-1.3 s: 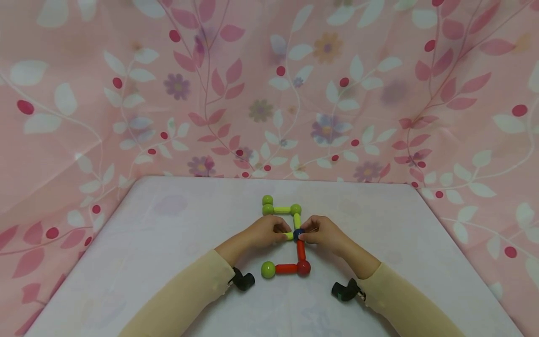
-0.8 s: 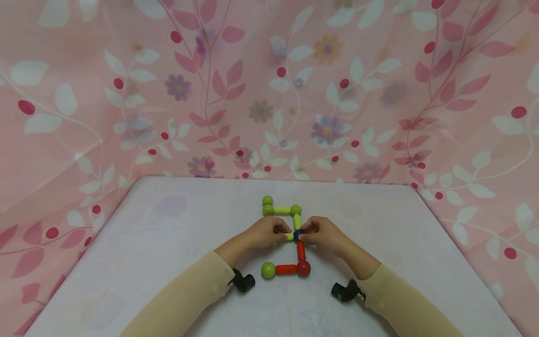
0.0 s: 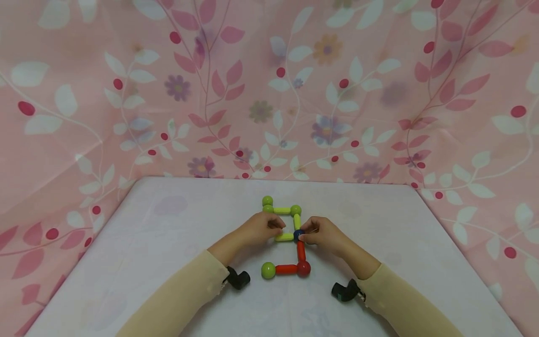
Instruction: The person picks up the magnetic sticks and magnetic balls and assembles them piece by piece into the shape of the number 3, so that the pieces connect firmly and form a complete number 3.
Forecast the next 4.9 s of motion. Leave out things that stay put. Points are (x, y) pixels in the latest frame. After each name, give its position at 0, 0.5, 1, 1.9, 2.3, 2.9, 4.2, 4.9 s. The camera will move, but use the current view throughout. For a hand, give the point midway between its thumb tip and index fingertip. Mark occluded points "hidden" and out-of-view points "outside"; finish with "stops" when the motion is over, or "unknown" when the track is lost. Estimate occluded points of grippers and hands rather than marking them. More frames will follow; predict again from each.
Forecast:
green magnetic ball: (268, 200) (268, 200) (268, 201) (268, 200) (268, 200) (265, 198) (266, 230) (269, 237)
left hand: (282, 232) (274, 214) (269, 198) (269, 198) (269, 199) (266, 196) (268, 230) (270, 237)

